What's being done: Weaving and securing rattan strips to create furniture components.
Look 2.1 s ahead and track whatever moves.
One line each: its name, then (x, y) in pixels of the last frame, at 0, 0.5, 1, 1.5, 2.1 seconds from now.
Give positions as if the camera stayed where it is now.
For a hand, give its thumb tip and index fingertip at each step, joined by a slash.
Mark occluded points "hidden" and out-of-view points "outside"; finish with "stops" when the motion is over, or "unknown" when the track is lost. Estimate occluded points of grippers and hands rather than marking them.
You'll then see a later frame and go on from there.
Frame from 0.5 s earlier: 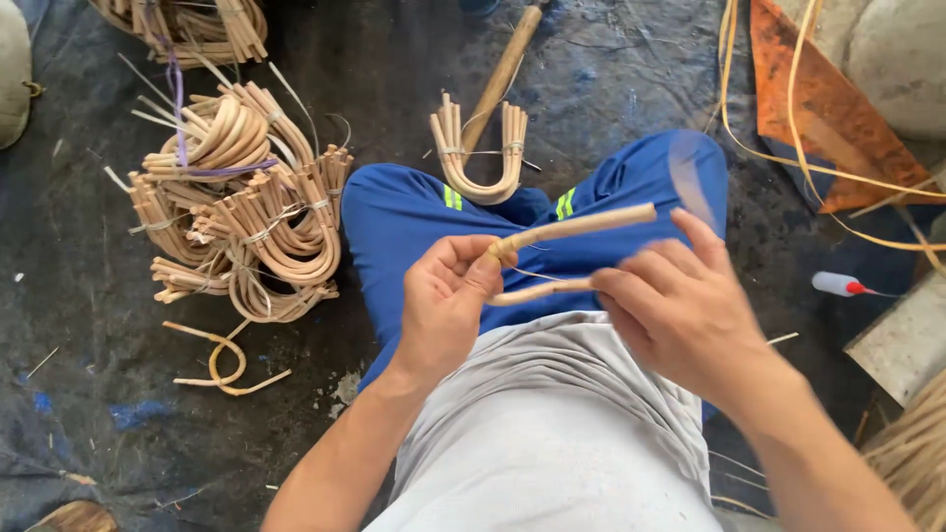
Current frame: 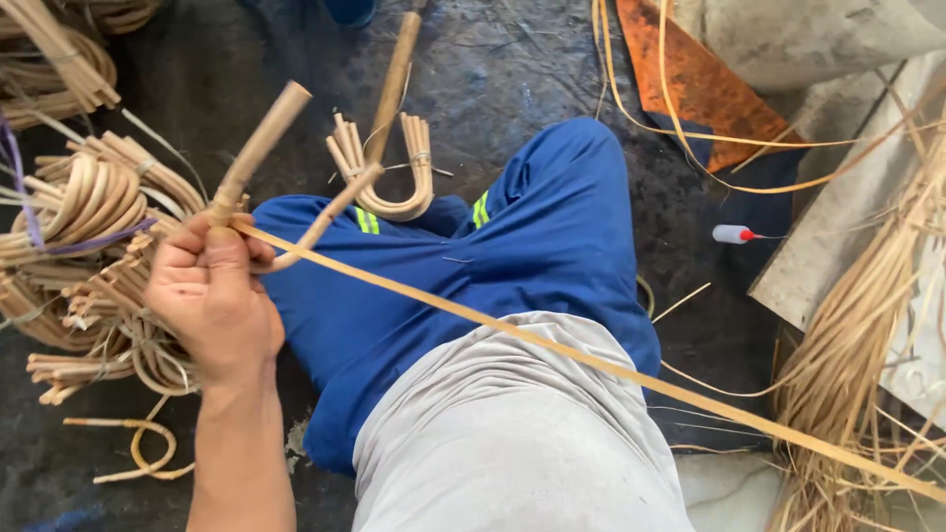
bent rattan cane piece: (229, 207) (491, 268) (489, 272) (499, 271) (504, 277)
long flat rattan strip: (591, 361) (668, 395) (561, 400) (546, 442) (570, 444)
left hand: (228, 222)/(227, 216) (475, 275)/(476, 268) (470, 279)/(477, 272) (473, 277)/(487, 268) (491, 283)/(489, 274)

